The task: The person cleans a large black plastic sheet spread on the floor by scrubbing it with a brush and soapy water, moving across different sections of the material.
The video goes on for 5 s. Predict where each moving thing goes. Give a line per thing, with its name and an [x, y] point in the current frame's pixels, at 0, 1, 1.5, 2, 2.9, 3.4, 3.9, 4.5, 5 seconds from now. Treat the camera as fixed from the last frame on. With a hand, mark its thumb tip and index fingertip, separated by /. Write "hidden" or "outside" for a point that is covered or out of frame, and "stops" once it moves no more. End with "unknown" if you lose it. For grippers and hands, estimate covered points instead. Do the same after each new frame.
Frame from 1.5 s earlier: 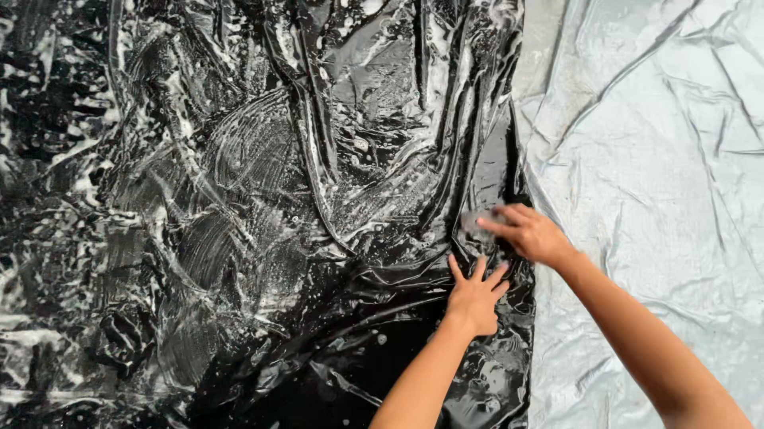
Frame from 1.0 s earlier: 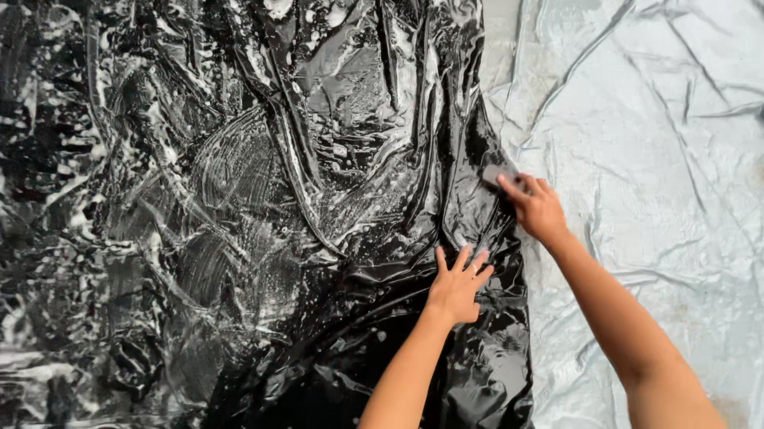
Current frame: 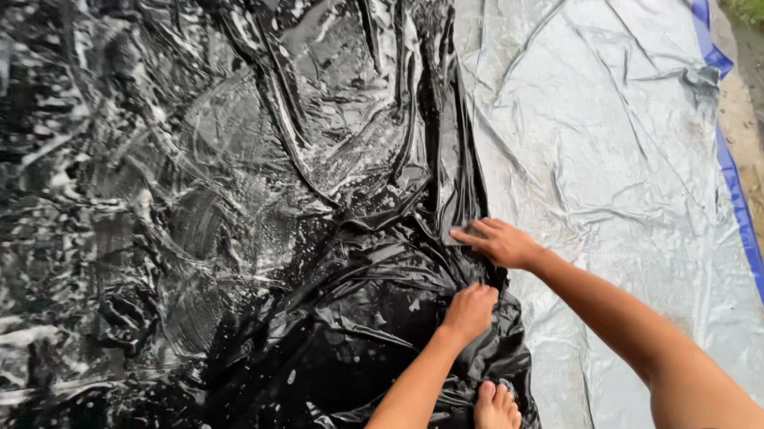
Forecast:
small gray scrub brush: [460, 235] [459, 197] [438, 150] [476, 84] [401, 184] [460, 106] [407, 175] [357, 161] [295, 182]
large black plastic sheet: [245, 203] [258, 186] [247, 184] [249, 189] [244, 200] [248, 196] [245, 196] [228, 231] [205, 237]
left hand: [500, 305]/[500, 302] [449, 259]/[443, 223] [455, 266]/[446, 230] [455, 273]/[446, 230] [452, 274]/[447, 232] [494, 226]/[471, 198] [398, 230]/[390, 206] [366, 264]/[353, 232] [323, 288]/[303, 257]
right hand: [467, 253]/[448, 238] [468, 213]/[449, 202] [443, 169]/[427, 151] [468, 103]/[467, 79] [416, 194]/[393, 189] [459, 126]/[456, 101] [424, 188]/[407, 179] [367, 180]/[348, 165] [312, 203]/[291, 186]

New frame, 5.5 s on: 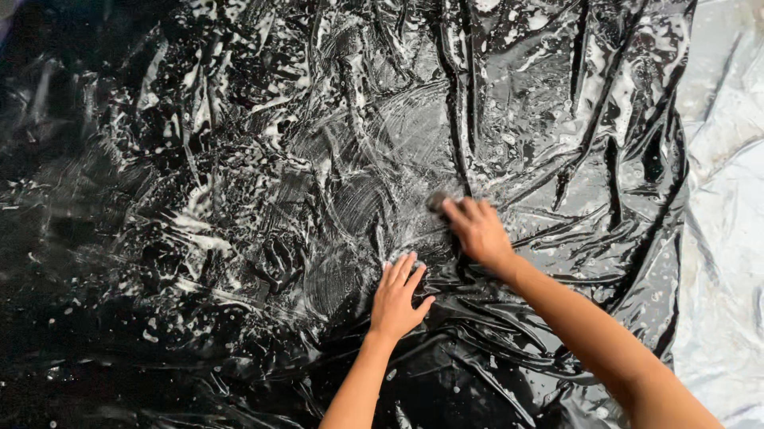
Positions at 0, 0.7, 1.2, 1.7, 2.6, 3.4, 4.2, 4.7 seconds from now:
small gray scrub brush: [444, 205] [580, 232] [561, 244] [546, 268] [570, 264] [431, 252] [441, 236] [492, 233]
large black plastic sheet: [352, 214] [377, 240] [385, 229] [388, 230] [377, 222] [346, 227] [345, 237] [351, 233]
left hand: [435, 303]/[426, 272] [480, 297]/[470, 251] [518, 304]/[514, 248] [502, 287]/[496, 230] [526, 309]/[524, 268] [448, 310]/[436, 291] [422, 305]/[422, 298] [424, 289]/[402, 264]
right hand: [452, 230]/[440, 208] [574, 260]/[577, 230] [562, 269]/[553, 245] [551, 294]/[539, 270] [570, 290]/[564, 264] [447, 269]/[421, 257] [453, 256]/[434, 237] [490, 262]/[481, 236]

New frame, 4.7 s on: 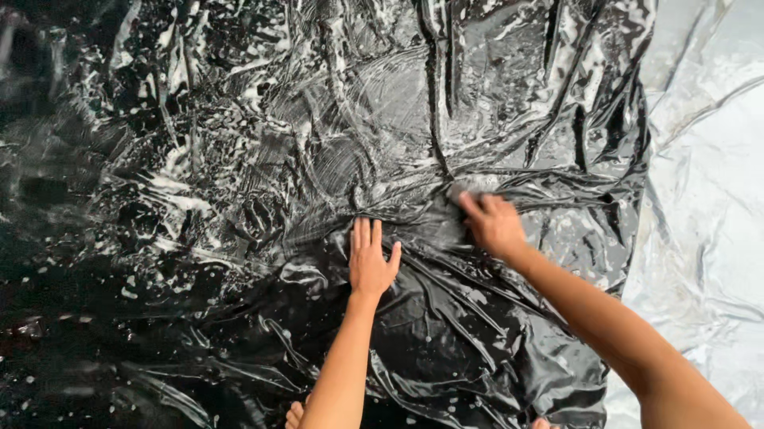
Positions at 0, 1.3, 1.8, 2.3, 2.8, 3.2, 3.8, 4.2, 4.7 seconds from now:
small gray scrub brush: [464, 195] [572, 242] [587, 279] [631, 226] [521, 216] [429, 232] [371, 230] [327, 235] [282, 251]
large black plastic sheet: [328, 197] [369, 194] [398, 186] [390, 178] [367, 201] [350, 191] [311, 212] [299, 210] [289, 225]
left hand: [400, 251]/[379, 227] [525, 292]/[528, 274] [554, 301]/[567, 295] [565, 331]/[574, 322] [450, 257]/[447, 248] [415, 209]/[406, 187] [367, 271]/[353, 209] [295, 285]/[301, 226] [261, 284]/[269, 246]
right hand: [462, 224]/[453, 198] [575, 267]/[564, 245] [590, 302]/[578, 281] [631, 244]/[620, 227] [531, 234]/[514, 218] [441, 250]/[423, 235] [382, 248]/[367, 230] [341, 252]/[324, 237] [295, 267]/[277, 253]

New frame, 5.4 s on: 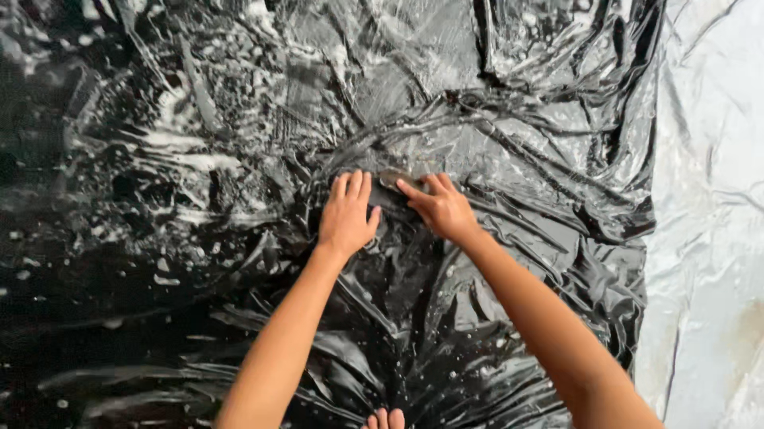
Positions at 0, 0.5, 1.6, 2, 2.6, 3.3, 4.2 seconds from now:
small gray scrub brush: [398, 181] [537, 198] [622, 199] [618, 231] [619, 285] [606, 198] [578, 199]
large black plastic sheet: [322, 173] [378, 181] [435, 201] [450, 201] [446, 195] [431, 214] [407, 196]
left hand: [380, 216]/[369, 183] [484, 253]/[500, 229] [596, 345]/[605, 343] [603, 294]/[592, 266] [602, 343]/[593, 305] [547, 327]/[537, 295] [520, 314]/[497, 275]
right hand: [411, 210]/[401, 189] [544, 223]/[533, 204] [615, 220]/[624, 191] [615, 251]/[622, 227] [628, 302]/[615, 285] [597, 219]/[600, 197] [568, 222]/[564, 201]

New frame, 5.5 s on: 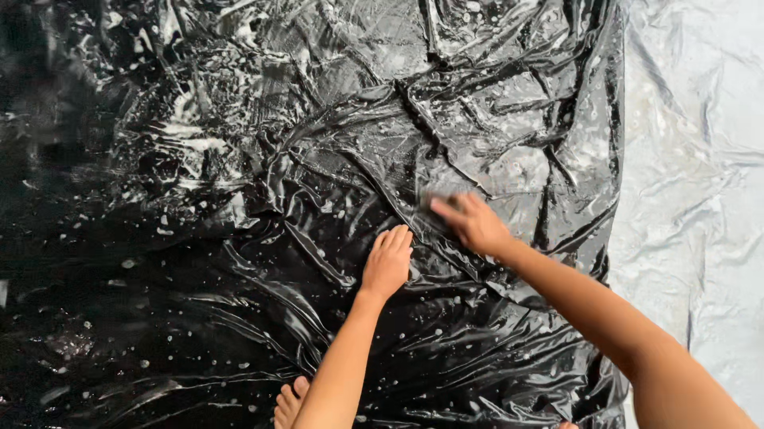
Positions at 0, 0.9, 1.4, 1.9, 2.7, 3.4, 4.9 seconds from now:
small gray scrub brush: [436, 203] [430, 162] [390, 197] [336, 263] [304, 228] [259, 258] [240, 171]
large black plastic sheet: [316, 185] [301, 197] [290, 198] [284, 201] [248, 196] [234, 214] [206, 228]
left hand: [413, 254]/[413, 238] [399, 283]/[399, 261] [396, 286]/[399, 276] [348, 313]/[359, 288] [310, 284]/[315, 272] [274, 295]/[278, 286] [226, 298]/[219, 298]
right hand: [447, 226]/[429, 207] [431, 184]/[423, 158] [399, 220]/[380, 201] [354, 273]/[329, 270] [322, 244]/[297, 237] [274, 272]/[251, 268] [260, 182]/[231, 169]

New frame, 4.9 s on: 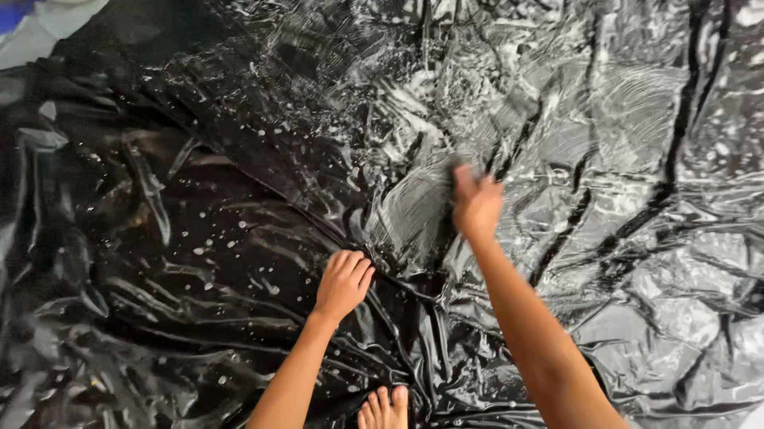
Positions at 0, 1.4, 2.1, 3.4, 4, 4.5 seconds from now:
small gray scrub brush: [461, 174] [404, 209] [407, 159] [410, 169] [347, 203] [357, 173]
large black plastic sheet: [394, 203] [404, 192] [396, 183] [408, 162] [370, 178] [338, 190]
left hand: [376, 274]/[369, 269] [407, 263]/[389, 233] [362, 241]/[353, 221] [353, 258]/[365, 227] [346, 269]/[357, 238] [323, 247]/[327, 233]
right hand: [469, 193]/[457, 169] [420, 231]/[399, 214] [411, 170]/[404, 150] [416, 199]/[403, 171] [357, 223]/[344, 211] [361, 191]/[353, 173]

